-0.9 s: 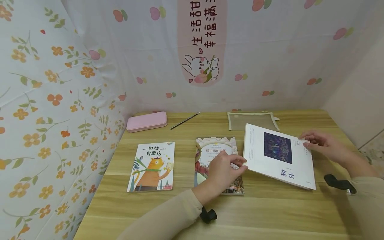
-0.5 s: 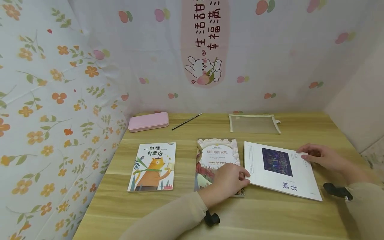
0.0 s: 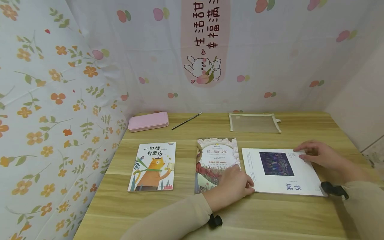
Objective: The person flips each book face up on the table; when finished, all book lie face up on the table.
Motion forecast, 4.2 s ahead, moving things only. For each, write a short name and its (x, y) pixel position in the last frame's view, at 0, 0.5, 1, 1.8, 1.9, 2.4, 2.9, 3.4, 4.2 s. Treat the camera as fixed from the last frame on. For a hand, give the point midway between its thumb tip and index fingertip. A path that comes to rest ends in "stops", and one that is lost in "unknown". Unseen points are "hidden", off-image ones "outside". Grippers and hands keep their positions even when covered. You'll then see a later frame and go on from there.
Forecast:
left hand: (256, 190) (255, 180) (249, 160) (249, 157) (249, 158) (250, 164) (254, 169) (255, 177) (263, 189)
right hand: (300, 154) (301, 160) (308, 172) (314, 186) (314, 185) (318, 180) (321, 173) (317, 166) (304, 153)

